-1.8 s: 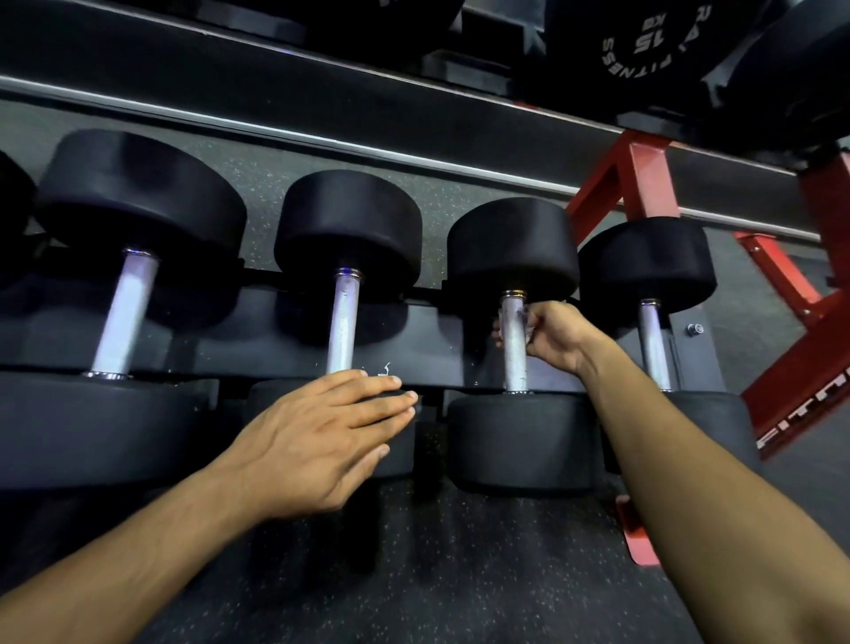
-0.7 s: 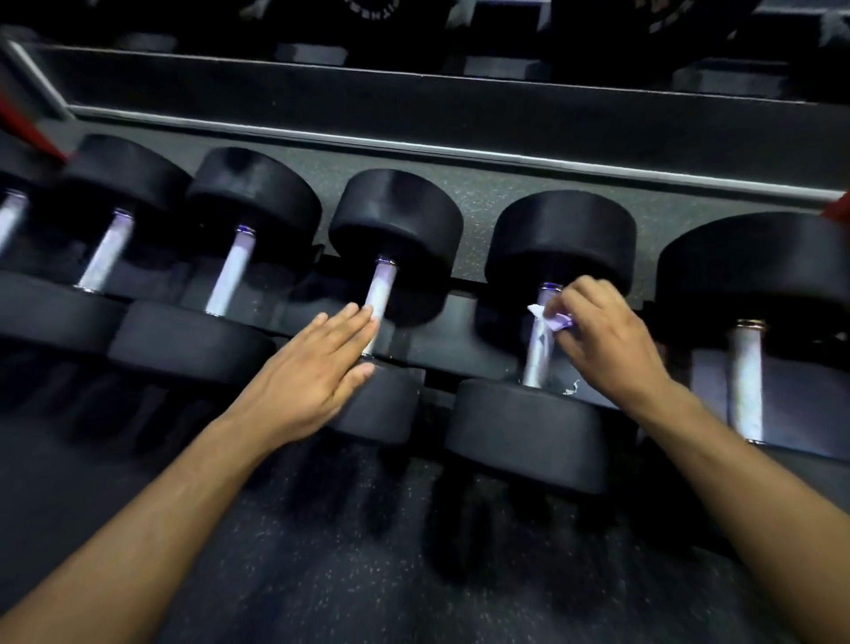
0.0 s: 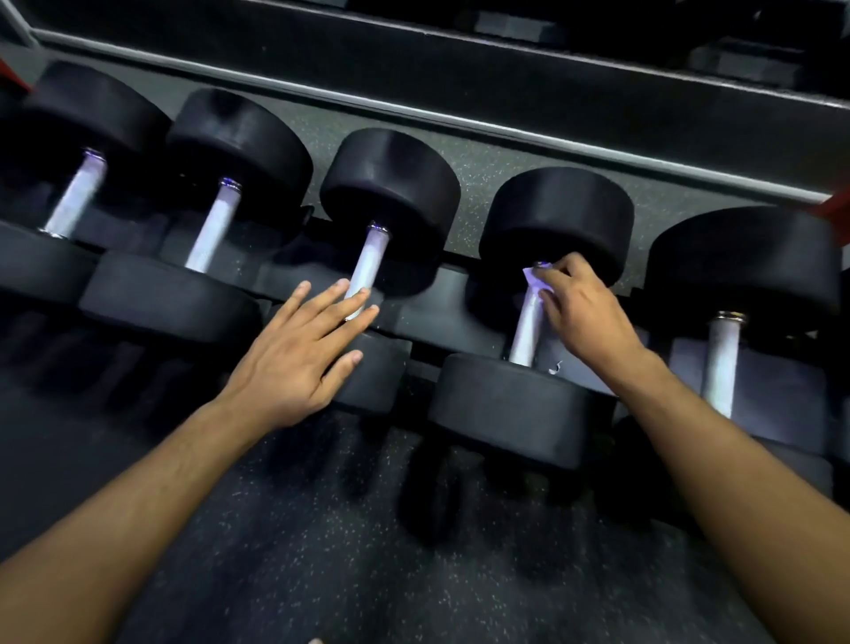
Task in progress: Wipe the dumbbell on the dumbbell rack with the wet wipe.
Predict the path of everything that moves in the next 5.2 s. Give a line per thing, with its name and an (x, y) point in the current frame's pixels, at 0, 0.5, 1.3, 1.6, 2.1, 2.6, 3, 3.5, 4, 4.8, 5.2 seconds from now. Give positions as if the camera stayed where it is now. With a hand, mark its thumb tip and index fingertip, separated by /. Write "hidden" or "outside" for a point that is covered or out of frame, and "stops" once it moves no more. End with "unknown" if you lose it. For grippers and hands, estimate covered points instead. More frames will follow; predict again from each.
small white wet wipe: (538, 279) (532, 304) (523, 345) (520, 357) (554, 291) (537, 344) (553, 290) (535, 351) hidden hidden (508, 342)
right hand: (542, 292)/(538, 274) (519, 368)/(510, 362) (519, 351)/(506, 343) (524, 365)/(509, 360) (559, 296)/(556, 288) (535, 351)/(541, 344) (550, 294)/(551, 291) (533, 358)/(541, 358) (531, 299)/(535, 306) (513, 297)/(517, 305) (529, 326)/(505, 334)

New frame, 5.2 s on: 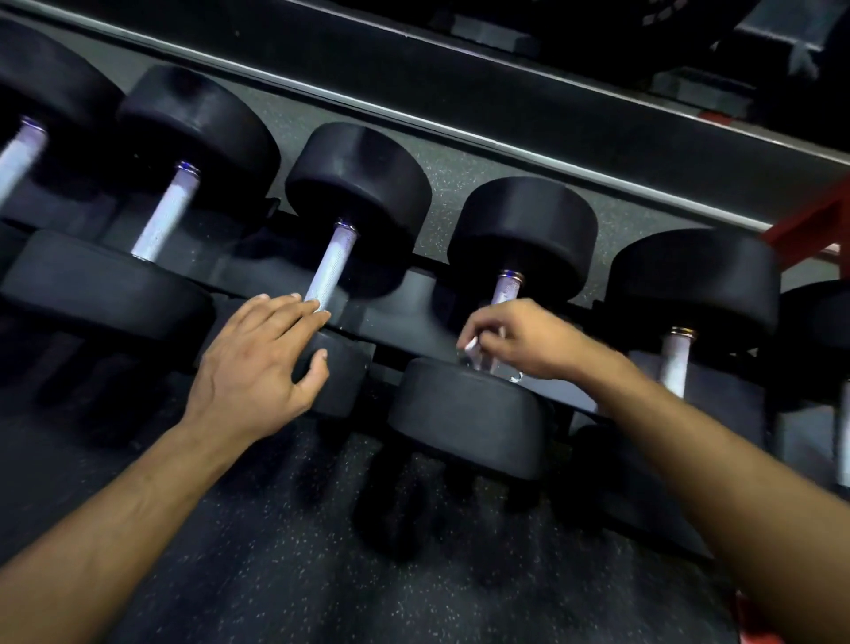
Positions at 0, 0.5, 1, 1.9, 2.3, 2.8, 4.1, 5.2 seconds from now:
small white wet wipe: (471, 349) (517, 302) (474, 348) (485, 362) (537, 331) hidden hidden outside
right hand: (493, 334)/(469, 341) (513, 316)/(497, 294) (498, 365)/(471, 353) (500, 362)/(483, 366) (561, 340)/(538, 344) unknown

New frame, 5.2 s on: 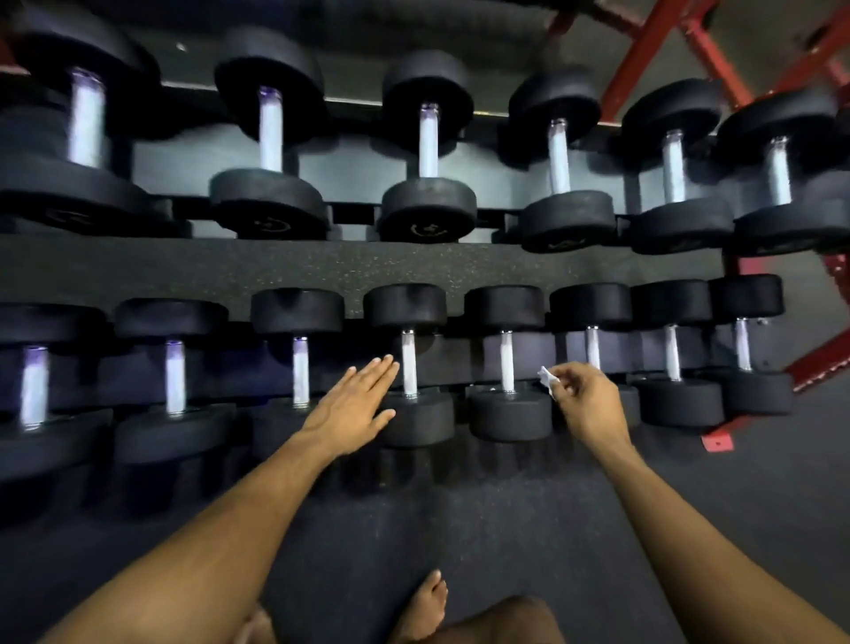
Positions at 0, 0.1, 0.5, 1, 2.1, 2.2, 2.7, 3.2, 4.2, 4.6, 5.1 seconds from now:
small white wet wipe: (549, 380) (535, 376) (507, 385) (499, 380) (499, 384) (498, 376) (499, 344) (498, 386) (512, 367) (514, 383) (511, 345)
left hand: (394, 406)/(397, 359) (396, 410)/(404, 370) (358, 425)/(392, 406) (404, 442)/(426, 416) (408, 430)/(426, 404) (408, 430)/(426, 403) (407, 430)/(426, 404) (407, 435)/(428, 413) (408, 435)/(428, 413) (421, 429)/(444, 411) (421, 429)/(444, 411)
right hand: (547, 379)/(546, 379) (541, 380)/(538, 377) (508, 387)/(506, 383) (502, 383)/(497, 381) (506, 392)/(499, 388) (504, 381)/(498, 377) (499, 349)/(498, 345) (502, 393)/(497, 388) (517, 371)/(512, 370) (518, 384)/(517, 383) (507, 346)/(510, 344)

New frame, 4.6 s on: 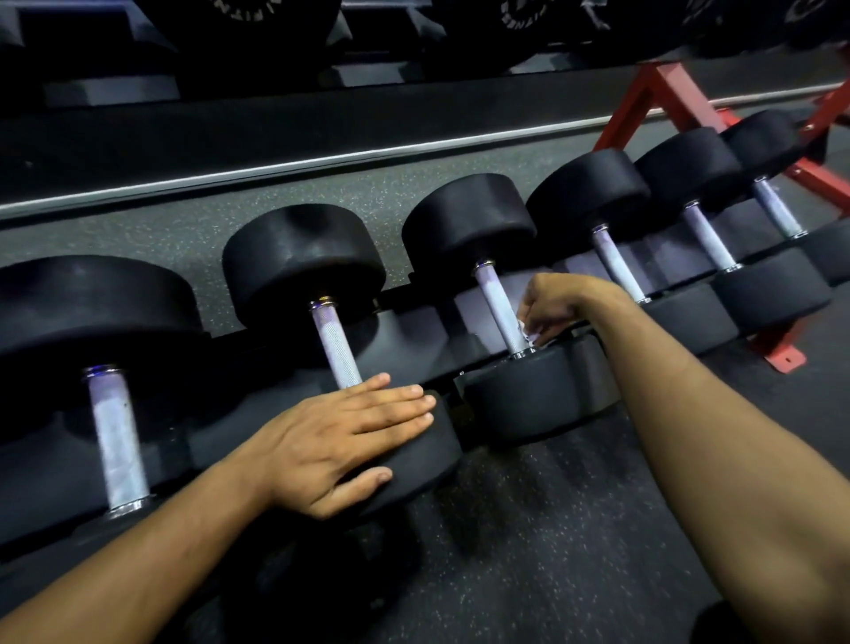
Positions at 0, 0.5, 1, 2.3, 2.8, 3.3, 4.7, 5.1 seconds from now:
small white wet wipe: (527, 333) (500, 271) (522, 323) hidden hidden (487, 318) (491, 333) (500, 287)
left hand: (391, 458)/(426, 404) (391, 460)/(426, 405) (392, 459)/(425, 405) (337, 493)/(369, 431) (340, 485)/(370, 427) (336, 481)/(369, 428) stops
right hand: (535, 333)/(532, 332) (494, 276)/(498, 271) (529, 327)/(523, 325) (496, 322)/(480, 332) (482, 302)/(477, 295) (501, 310)/(490, 308) (492, 293)/(483, 327) (504, 291)/(482, 285)

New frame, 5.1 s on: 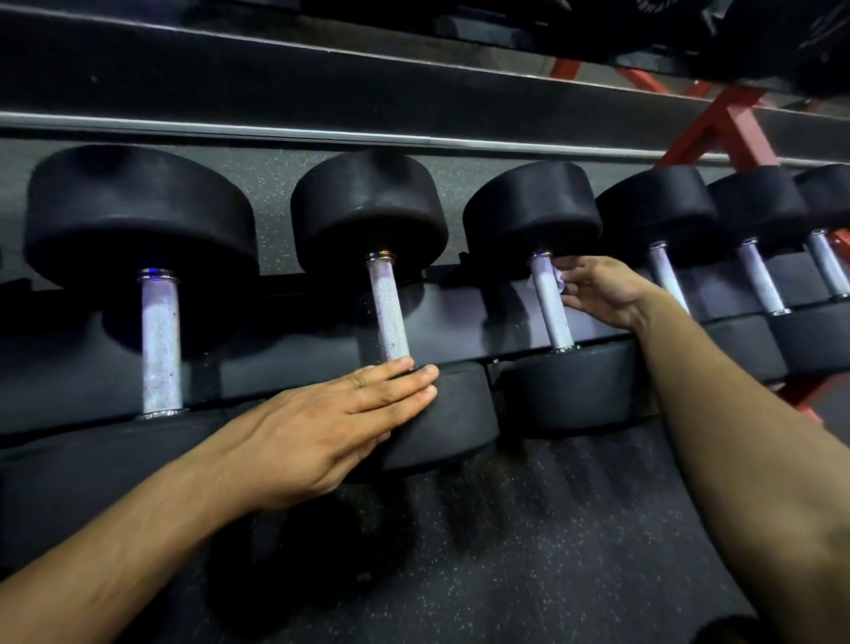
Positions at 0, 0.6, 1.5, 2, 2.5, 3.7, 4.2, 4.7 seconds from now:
small white wet wipe: (556, 280) (559, 280) (381, 276) (376, 279) (371, 282) (395, 296) (394, 299) (405, 338)
left hand: (386, 425)/(428, 384) (372, 419)/(420, 381) (228, 413)/(256, 361) (201, 452)/(238, 393) (199, 462)/(230, 400) (202, 489)/(226, 409) (201, 488)/(226, 413) (196, 485)/(214, 406)
right hand: (560, 285)/(538, 276) (561, 270)/(547, 275) (385, 292)/(380, 287) (398, 372)/(389, 368) (380, 301)/(376, 304) (400, 304)/(391, 298) (402, 305)/(393, 294) (407, 340)/(403, 330)

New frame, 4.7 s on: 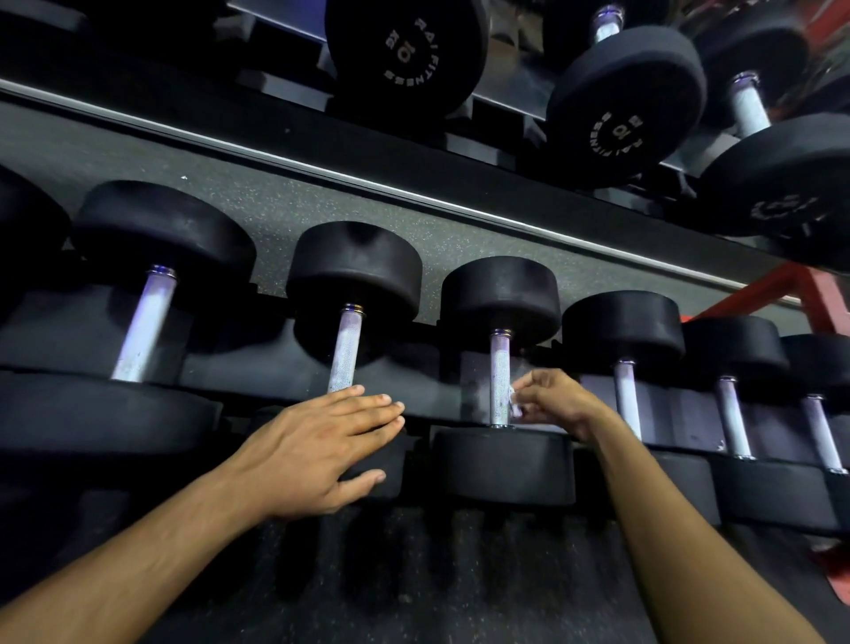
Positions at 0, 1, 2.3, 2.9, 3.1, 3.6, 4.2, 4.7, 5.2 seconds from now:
small white wet wipe: (514, 402) hidden (532, 361) (493, 375) (494, 407) (489, 358) (517, 371) (349, 323) (343, 324)
left hand: (381, 469)/(394, 417) (381, 469)/(395, 417) (379, 462)/(394, 420) (378, 462)/(395, 421) (378, 460)/(395, 420) (377, 460)/(397, 419) (374, 453)/(393, 415) (175, 374)/(170, 325) (154, 386)/(148, 340)
right hand: (514, 404)/(515, 396) (502, 367)/(499, 375) (537, 355)/(532, 351) (507, 371)/(500, 378) (517, 411)/(485, 407) (505, 371)/(488, 357) (515, 368)/(510, 371) (366, 330)/(355, 318) (345, 332)/(347, 323)

